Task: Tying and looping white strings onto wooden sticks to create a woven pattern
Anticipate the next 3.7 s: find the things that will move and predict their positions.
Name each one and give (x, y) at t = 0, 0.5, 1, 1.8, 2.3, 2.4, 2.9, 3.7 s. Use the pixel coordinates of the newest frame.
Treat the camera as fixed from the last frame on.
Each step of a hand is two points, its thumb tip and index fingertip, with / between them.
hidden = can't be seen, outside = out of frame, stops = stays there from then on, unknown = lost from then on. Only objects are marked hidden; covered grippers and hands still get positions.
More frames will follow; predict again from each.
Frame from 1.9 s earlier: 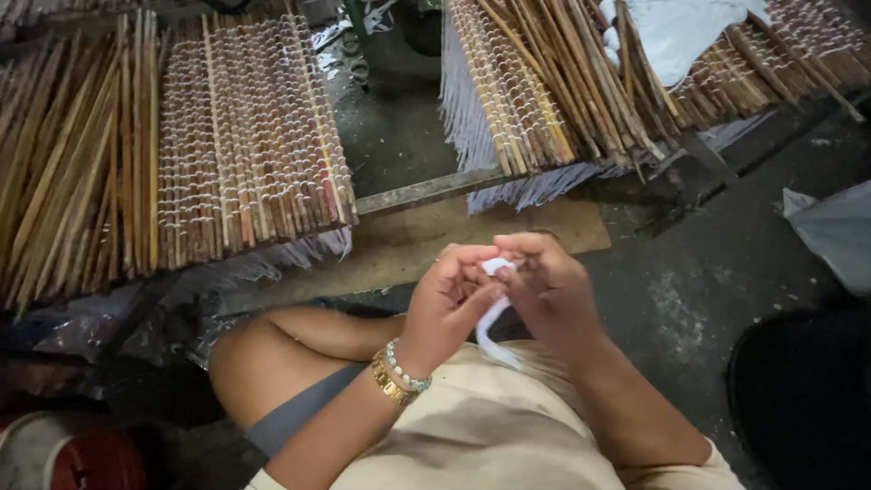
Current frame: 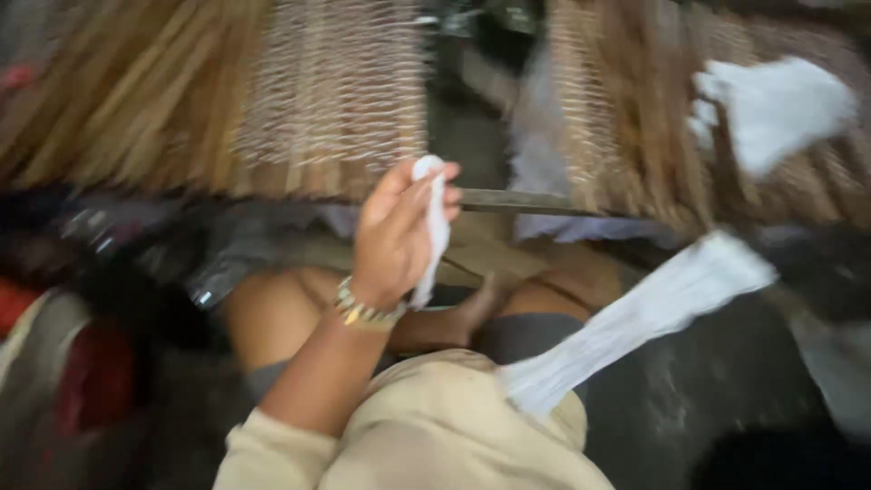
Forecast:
long wooden stick: hidden hidden (548, 267) (507, 247) (498, 232) (486, 229) (475, 222) (499, 235)
thick bundle of white strings: hidden hidden (519, 296) (523, 299) (521, 294) (521, 298) (529, 278) (511, 290)
thin bundle of white strings: (435, 229) (401, 197) (396, 274) hidden hidden hidden hidden hidden
left hand: (430, 190)/(433, 174) (403, 176)/(390, 158) (503, 249)/(512, 239) (497, 254)/(510, 245) (466, 251)/(476, 241) (508, 270)/(482, 270) (523, 276)/(516, 259) (464, 246)/(473, 246)

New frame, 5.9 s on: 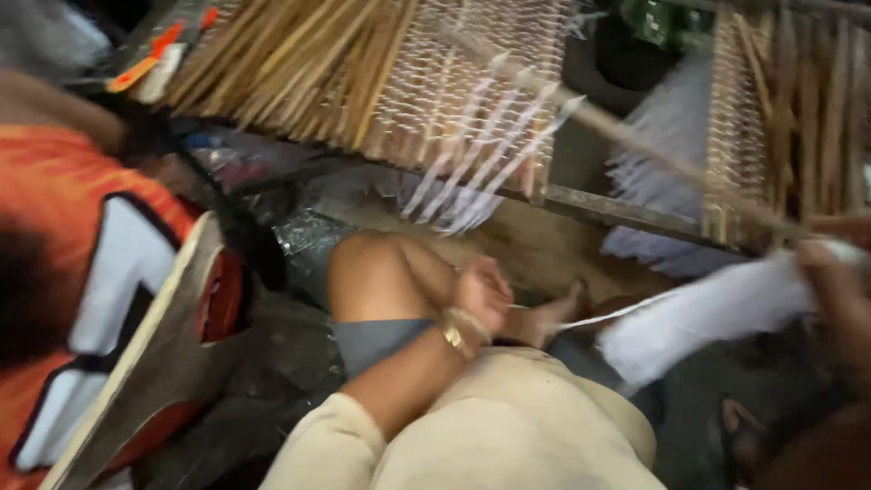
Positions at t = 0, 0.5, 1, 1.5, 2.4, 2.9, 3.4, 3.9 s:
long wooden stick: (680, 170) (625, 241) (614, 226) (609, 223) (610, 218) (636, 240) (641, 243) (619, 232)
thick bundle of white strings: (708, 313) (658, 302) (644, 300) (642, 306) (641, 300) (634, 310) (636, 305) (627, 296)
left hand: (488, 258)/(490, 263) (643, 270)/(653, 277) (610, 248)/(628, 257) (634, 261)/(640, 266) (631, 260)/(634, 266) (604, 257)/(608, 254) (582, 229)/(582, 227) (543, 192)/(544, 217)
right hand: (798, 248)/(803, 234) (691, 276)/(707, 286) (685, 267)/(720, 298) (685, 270)/(712, 297) (683, 265)/(696, 273) (722, 288)/(693, 263) (712, 279)/(683, 251) (672, 265)/(665, 244)

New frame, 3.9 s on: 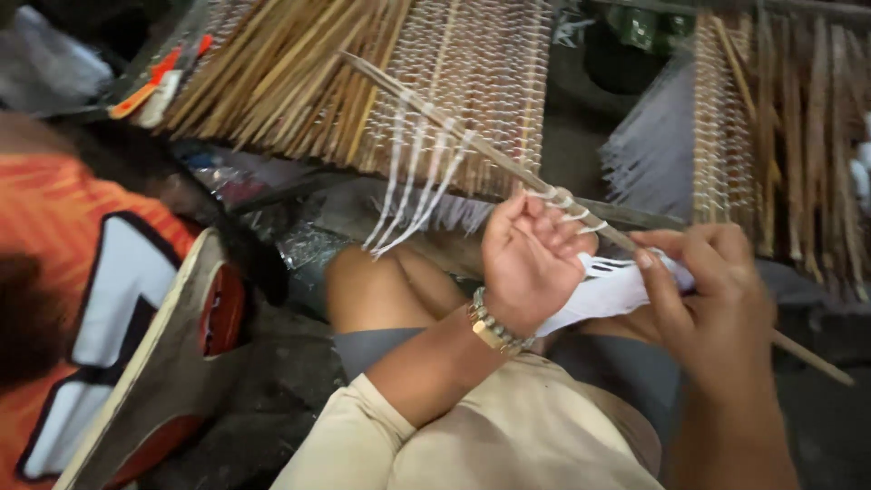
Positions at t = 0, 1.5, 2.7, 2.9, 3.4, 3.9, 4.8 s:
long wooden stick: (599, 227) (554, 198) (533, 192) (519, 177) (523, 183) (517, 178) (533, 170)
thick bundle of white strings: (610, 289) (610, 297) (631, 286) (620, 293) (625, 300) (620, 302) (643, 286)
left hand: (525, 192)/(527, 216) (609, 249)/(613, 236) (614, 256)/(619, 258) (617, 260)/(625, 263) (541, 208)/(552, 215) (548, 219)/(560, 229) (501, 176)/(506, 201)
right hand: (650, 257)/(643, 238) (691, 255)/(675, 263) (669, 262)/(715, 296) (652, 262)/(666, 257) (699, 275)/(671, 240) (678, 265)/(668, 251) (689, 246)/(695, 224)

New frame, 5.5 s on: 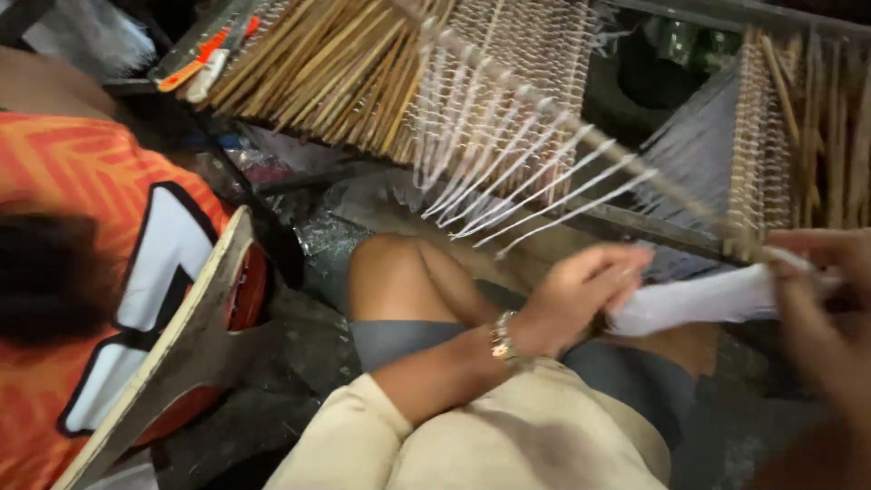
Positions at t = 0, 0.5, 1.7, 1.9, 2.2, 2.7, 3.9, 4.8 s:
long wooden stick: (578, 129) (509, 146) (488, 124) (479, 128) (481, 127) (472, 115) (513, 115) (499, 110)
thick bundle of white strings: (708, 299) (792, 308) (771, 317) (761, 324) (776, 319) (812, 316) (740, 299) (867, 308)
left hand: (629, 271)/(640, 260) (662, 270)/(658, 259) (630, 251)/(639, 264) (667, 278)/(666, 291) (614, 243)/(626, 232) (663, 278)/(671, 280) (530, 202)/(546, 232) (649, 243)/(656, 255)
right hand: (787, 274)/(770, 242) (745, 290)/(726, 270) (701, 282)/(724, 299) (677, 287)/(710, 296) (691, 284)/(718, 295) (704, 283)/(717, 271) (737, 257)/(743, 261) (727, 271)/(726, 262)

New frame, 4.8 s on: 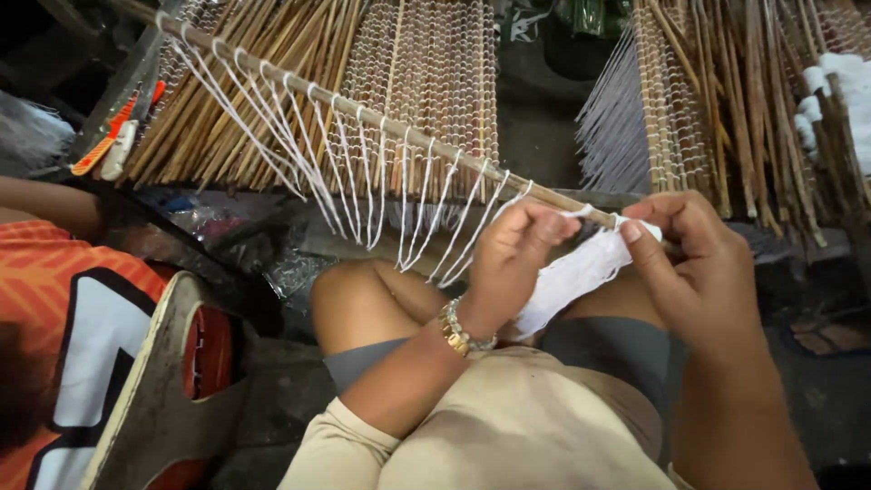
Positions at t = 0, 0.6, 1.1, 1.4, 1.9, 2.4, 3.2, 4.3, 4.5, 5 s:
long wooden stick: (388, 125) (382, 124) (404, 167) (363, 175) (387, 183) (376, 154) (346, 129) (376, 117) (385, 114) outside
thick bundle of white strings: (578, 272) (593, 264) (636, 262) (728, 206) (811, 155) stops
left hand: (557, 219)/(569, 227) (584, 247)/(585, 252) (521, 213)/(539, 212) (458, 207)/(481, 205) (485, 227)/(507, 228) (583, 230)/(601, 233) (589, 265)/(586, 259) (543, 225)/(548, 241) (535, 206)/(538, 237) (500, 260)/(509, 281)
right hand: (631, 228)/(628, 221) (609, 234)/(614, 226) (661, 265)/(656, 250) unknown

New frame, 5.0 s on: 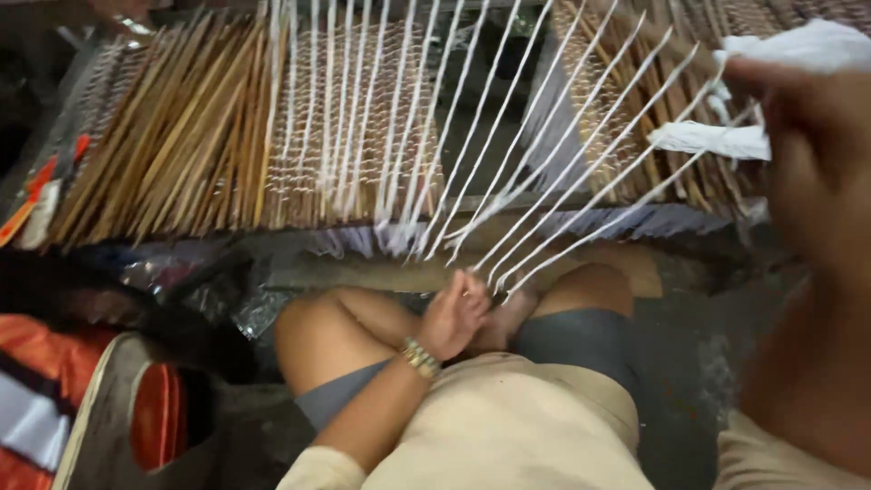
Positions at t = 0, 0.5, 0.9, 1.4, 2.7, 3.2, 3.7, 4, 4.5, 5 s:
long wooden stick: (612, 11) outside outside (625, 42) (444, 114) (442, 103) stops
thick bundle of white strings: (721, 140) (721, 140) (721, 140) (721, 140) (721, 140) (793, 133) (688, 227) (551, 262) (519, 251) (483, 228)
long wooden stick: hidden hidden hidden hidden hidden hidden hidden hidden (681, 53) (637, 309)
left hand: (459, 273)/(471, 292) (444, 293)/(458, 308) (445, 297)/(458, 312) (443, 298)/(455, 312) (446, 302)/(457, 316) (439, 302)/(449, 316) (582, 306)/(573, 240) (550, 275)/(558, 251) (528, 276)/(520, 247) (498, 227)/(489, 208)
right hand: (773, 90)/(740, 64) outside (748, 19)/outside (666, 109)/(663, 97) (460, 196)/(457, 180) (680, 139)/(673, 123) (652, 261)/(637, 234) (607, 163)/(604, 150) (687, 126)/(682, 115) (547, 260)/(566, 261)

